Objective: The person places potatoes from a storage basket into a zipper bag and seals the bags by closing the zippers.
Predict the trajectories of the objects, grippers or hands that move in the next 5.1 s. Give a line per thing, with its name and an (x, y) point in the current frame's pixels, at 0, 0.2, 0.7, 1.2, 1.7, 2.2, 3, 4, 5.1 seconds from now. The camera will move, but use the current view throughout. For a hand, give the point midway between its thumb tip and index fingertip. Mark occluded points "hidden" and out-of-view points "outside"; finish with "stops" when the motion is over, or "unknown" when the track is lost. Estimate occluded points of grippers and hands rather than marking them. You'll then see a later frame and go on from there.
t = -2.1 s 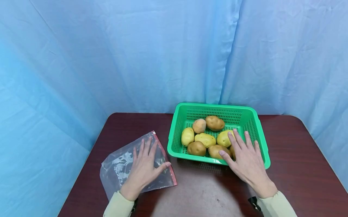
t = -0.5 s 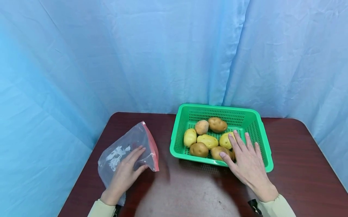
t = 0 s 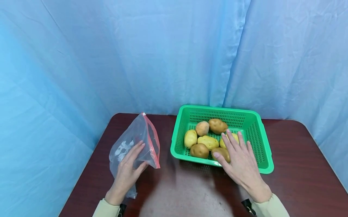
clear zipper bag with red seal: (134, 151) (137, 148) (150, 143) (159, 144) (164, 145) (167, 145) (169, 147) (171, 146) (173, 149)
left hand: (150, 154) (152, 151) (160, 150) (168, 151) (173, 153) (173, 154) (170, 136) (173, 145) (182, 148)
right hand: (220, 143) (215, 142) (198, 137) (189, 127) (185, 124) (184, 130) (185, 132) (192, 136) (200, 140)

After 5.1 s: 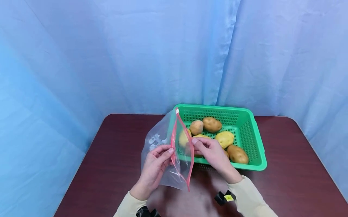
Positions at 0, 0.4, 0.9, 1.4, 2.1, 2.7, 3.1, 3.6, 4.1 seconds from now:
smooth brown potato: (219, 154) (219, 154) (219, 154) (219, 154) (219, 154) (216, 153) (216, 152) (219, 139) (209, 137)
left hand: (176, 149) (174, 149) (175, 149) (174, 150) (172, 150) (170, 151) (169, 150) (167, 148) (167, 145)
right hand: (194, 140) (214, 138) (226, 138) (222, 142) (216, 146) (213, 151) (214, 150) (222, 134) (215, 132)

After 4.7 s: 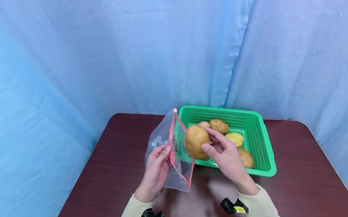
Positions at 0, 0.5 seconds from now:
smooth brown potato: (197, 142) (183, 144)
right hand: (204, 135) (186, 141)

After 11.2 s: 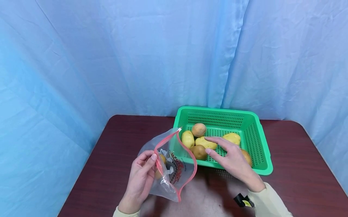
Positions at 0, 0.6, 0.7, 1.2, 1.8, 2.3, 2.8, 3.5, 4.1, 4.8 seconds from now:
clear zipper bag with red seal: (166, 165) (166, 164) (165, 164) (165, 163) (165, 162) (165, 162) (165, 161) (166, 160) (162, 160) (161, 157)
knobbly brown potato: (198, 153) (198, 153) (198, 153) (198, 153) (199, 151) (200, 150) (206, 145) (208, 144) (185, 150) (169, 160)
left hand: (160, 154) (159, 153) (159, 153) (158, 152) (158, 152) (158, 151) (158, 151) (158, 149) (155, 146) (149, 139)
right hand: (208, 143) (205, 142) (204, 143) (200, 144) (198, 148) (202, 146) (209, 141) (215, 139) (194, 146) (173, 155)

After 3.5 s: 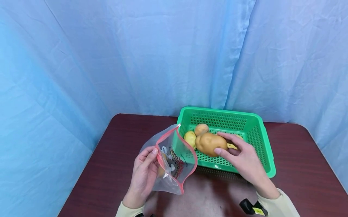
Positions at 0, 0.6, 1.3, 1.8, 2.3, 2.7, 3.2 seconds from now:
clear zipper bag with red seal: (168, 160) (164, 160) (163, 157) (163, 156) (157, 150) (154, 146) (162, 146)
smooth brown potato: (160, 170) (157, 170) hidden hidden (150, 169) (150, 168) (155, 167)
dimpled brown potato: (162, 160) hidden hidden (161, 156) (158, 152) (157, 146) (161, 146)
knobbly brown potato: (211, 145) (187, 151) (171, 160) (168, 162) (162, 161) (157, 162) (163, 162)
left hand: (160, 149) (158, 146) (151, 139) (148, 137) (142, 141) (140, 138) (153, 139)
right hand: (218, 140) (196, 147) (175, 156) (191, 140) (179, 141) (170, 133) (179, 135)

